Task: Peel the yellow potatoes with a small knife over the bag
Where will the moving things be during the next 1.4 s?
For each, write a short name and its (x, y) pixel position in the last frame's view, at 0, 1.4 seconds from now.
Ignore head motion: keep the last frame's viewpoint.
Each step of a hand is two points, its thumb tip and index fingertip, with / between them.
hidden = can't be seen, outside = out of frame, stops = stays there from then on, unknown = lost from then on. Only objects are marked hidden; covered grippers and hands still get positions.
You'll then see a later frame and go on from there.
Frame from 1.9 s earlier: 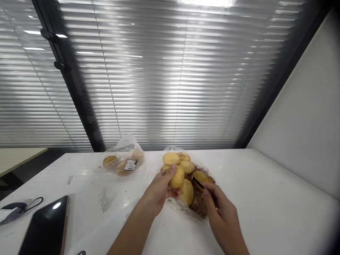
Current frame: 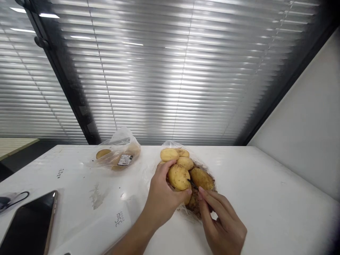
yellow potato: (179, 177) (184, 183)
left hand: (190, 189)/(178, 161) (188, 191)/(183, 169)

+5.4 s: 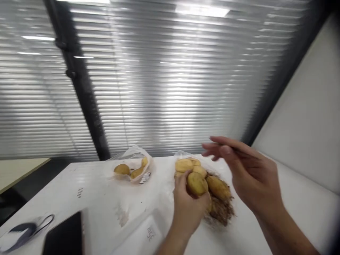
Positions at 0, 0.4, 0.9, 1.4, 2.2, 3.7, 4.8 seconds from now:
yellow potato: (197, 184) (220, 198) (219, 199) (212, 196) (211, 199) (211, 198) (217, 202)
small dark knife: hidden (267, 209) (254, 215) (242, 221) (239, 215) (231, 209) (232, 209)
left hand: (211, 194)/(193, 170) (223, 201)/(213, 185) (227, 206)/(214, 183) (226, 205)/(207, 187) (225, 212)/(213, 188) (220, 201)/(209, 188) (233, 218)/(214, 189)
right hand: (220, 148)/(210, 138) (259, 206)/(246, 197) (254, 213)/(249, 213) (235, 222)/(239, 224) (232, 209)/(226, 212) (231, 206)/(227, 216) (236, 205)/(235, 224)

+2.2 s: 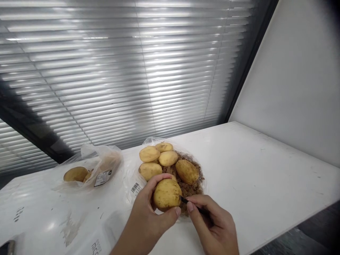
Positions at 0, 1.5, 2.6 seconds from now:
yellow potato: (167, 194) (169, 193) (174, 197)
small dark knife: (195, 208) (188, 202) (190, 201)
left hand: (180, 208)/(172, 180) (176, 195)/(170, 179) (186, 216)/(175, 179)
right hand: (188, 203)/(184, 206) (186, 201)/(184, 210) (192, 198)/(195, 215)

